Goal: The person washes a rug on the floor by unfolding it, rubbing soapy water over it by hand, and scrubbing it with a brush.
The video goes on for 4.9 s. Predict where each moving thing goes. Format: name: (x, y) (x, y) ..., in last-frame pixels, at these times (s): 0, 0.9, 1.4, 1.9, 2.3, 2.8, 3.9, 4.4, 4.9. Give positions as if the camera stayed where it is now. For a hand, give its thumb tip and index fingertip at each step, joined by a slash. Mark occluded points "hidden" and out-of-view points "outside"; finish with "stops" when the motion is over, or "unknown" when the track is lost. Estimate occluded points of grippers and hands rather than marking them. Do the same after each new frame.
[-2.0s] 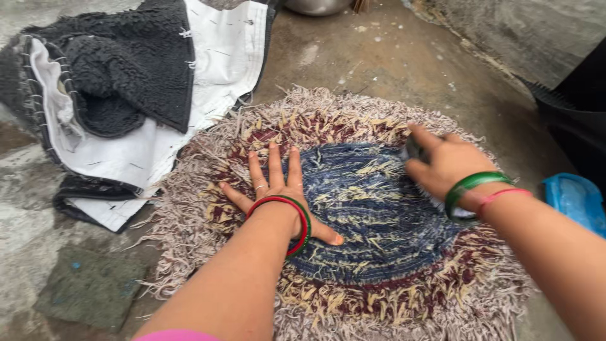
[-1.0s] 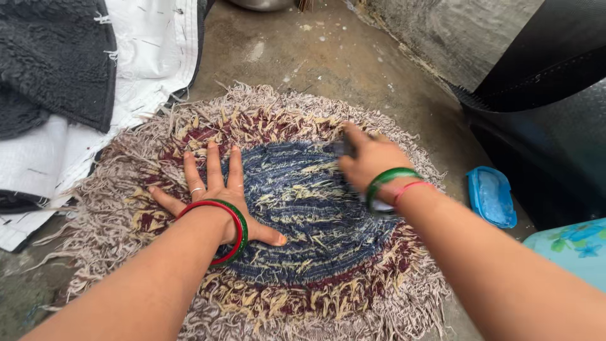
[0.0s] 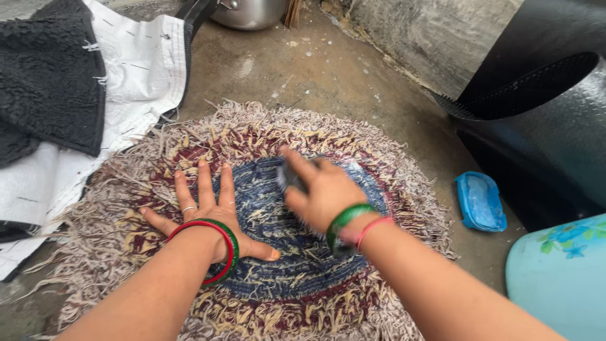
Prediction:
oval fringed rug: (265, 232) (265, 232) (265, 225) (267, 227) (295, 224) (314, 251) (329, 236) stops
grey scrub brush: (297, 188) (301, 175) (301, 176) (301, 179) (346, 164) (257, 161) (307, 191) (322, 182) (303, 153)
left hand: (276, 264)/(223, 166) (262, 201)/(226, 151) (183, 157)/(168, 124) (202, 148)/(189, 118) (222, 187)/(209, 160) (247, 216)/(247, 170) (262, 201)/(271, 153) (295, 242)/(292, 153) (298, 269)/(278, 167)
right hand: (288, 197)/(281, 147) (286, 186)/(289, 135) (289, 186)/(289, 138) (287, 183)/(286, 139) (326, 153)/(326, 125) (247, 170)/(243, 113) (302, 216)/(294, 167) (312, 203)/(329, 160) (288, 174)/(293, 122)

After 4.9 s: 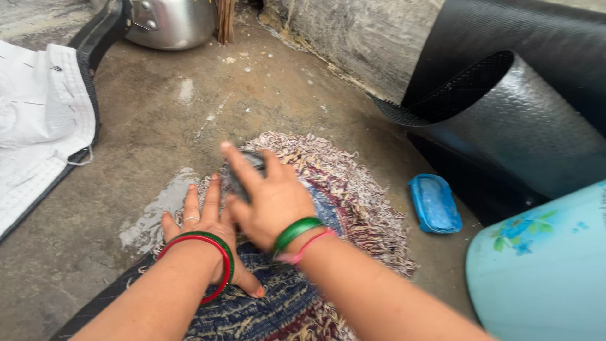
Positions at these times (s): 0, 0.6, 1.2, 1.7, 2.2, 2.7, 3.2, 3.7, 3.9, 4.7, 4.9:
grey scrub brush: (246, 180) (305, 175) (255, 210) (257, 212) (250, 225) (257, 219) (272, 200) (283, 183) (335, 173) (313, 167) (316, 164)
left hand: (255, 306)/(226, 196) (255, 306)/(232, 185) (263, 299)/(235, 180) (263, 297)/(235, 181) (256, 297)/(233, 178) (254, 298)/(229, 179) (254, 299)/(230, 180) (257, 302)/(232, 183) (259, 304)/(234, 182) (261, 301)/(238, 179) (265, 299)/(240, 178)
right hand: (234, 204)/(231, 148) (287, 183)/(291, 138) (268, 213)/(265, 170) (263, 224)/(259, 177) (241, 251)/(238, 189) (261, 241)/(258, 186) (269, 222)/(261, 172) (275, 200)/(270, 154) (315, 163)/(320, 130) (301, 174)/(301, 133) (300, 154)/(310, 118)

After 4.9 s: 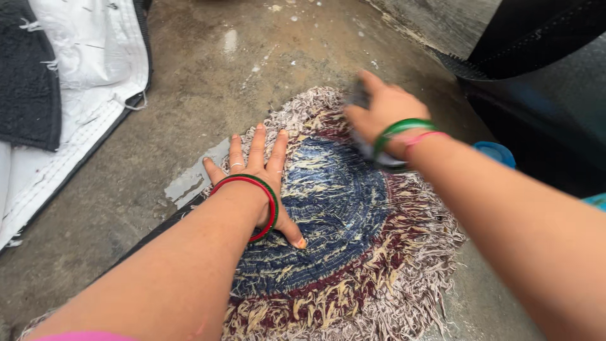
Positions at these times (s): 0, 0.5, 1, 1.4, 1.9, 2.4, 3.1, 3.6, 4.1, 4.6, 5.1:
grey scrub brush: (365, 123) (387, 127) (401, 143) (351, 158) (374, 160) (353, 169) (380, 148) (392, 144) (364, 128) (360, 144) (334, 186)
right hand: (348, 110)/(362, 72) (370, 123)/(381, 80) (380, 133)/(390, 91) (338, 156)/(335, 106) (363, 165)/(357, 118) (340, 181)/(324, 129) (357, 148)/(360, 101) (373, 145)/(371, 102) (344, 112)/(350, 81) (345, 133)/(350, 94) (309, 176)/(326, 112)

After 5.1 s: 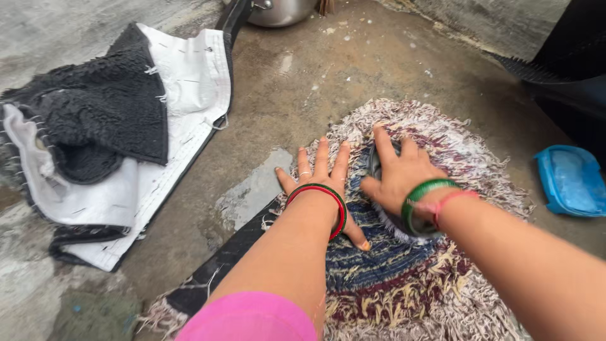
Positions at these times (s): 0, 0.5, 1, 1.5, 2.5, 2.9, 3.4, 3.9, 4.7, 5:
grey scrub brush: (388, 194) (392, 182) (442, 174) (470, 171) (530, 300) stops
left hand: (361, 253)/(342, 145) (385, 259)/(339, 153) (377, 261)/(331, 149) (372, 262)/(329, 153) (368, 261)/(328, 152) (328, 209)/(313, 157) (325, 203)/(315, 152) (322, 212)/(341, 163) (361, 268)/(348, 163) (378, 267)/(347, 160)
right hand: (362, 186)/(378, 126) (357, 187)/(378, 119) (414, 199)/(393, 143) (414, 189)/(415, 128) (388, 151)/(396, 110) (360, 160)/(349, 132) (373, 146)/(387, 114) (387, 143)/(401, 105) (384, 230)/(380, 186) (405, 166)/(415, 135)

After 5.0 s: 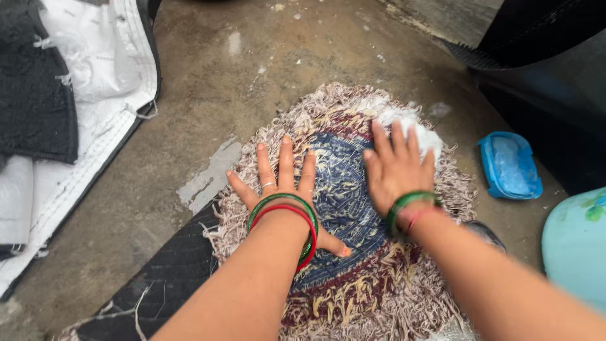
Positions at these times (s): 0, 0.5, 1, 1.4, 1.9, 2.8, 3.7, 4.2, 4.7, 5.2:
left hand: (345, 262)/(308, 152) (344, 261)/(311, 153) (350, 261)/(316, 153) (351, 262)/(317, 152) (350, 253)/(318, 145) (351, 253)/(315, 145) stops
right hand: (366, 155)/(375, 122) (386, 126)/(396, 101) (360, 117)/(367, 87) (342, 154)/(337, 116) (340, 189)/(326, 151) (333, 167)/(334, 129) (354, 139)/(359, 106) (368, 126)/(372, 95) (339, 129)/(345, 96) (357, 134)/(358, 103)

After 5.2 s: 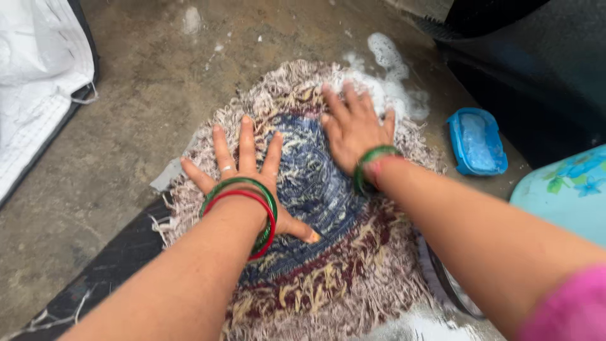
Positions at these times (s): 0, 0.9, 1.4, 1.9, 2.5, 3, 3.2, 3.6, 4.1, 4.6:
left hand: (313, 245)/(276, 133) (314, 249)/(276, 133) (316, 249)/(278, 136) (317, 249)/(284, 133) (319, 257)/(327, 144) (340, 239)/(329, 136) (340, 240)/(331, 132) (341, 237)/(329, 129) (341, 235)/(322, 121) (273, 206)/(278, 145)
right hand: (324, 118)/(325, 86) (301, 163)/(291, 121) (311, 155)/(308, 116) (336, 146)/(335, 112) (333, 167)/(325, 131) (344, 147)/(343, 113) (351, 120)/(356, 88) (339, 141)/(341, 104) (328, 163)/(328, 127) (289, 152)/(308, 114)

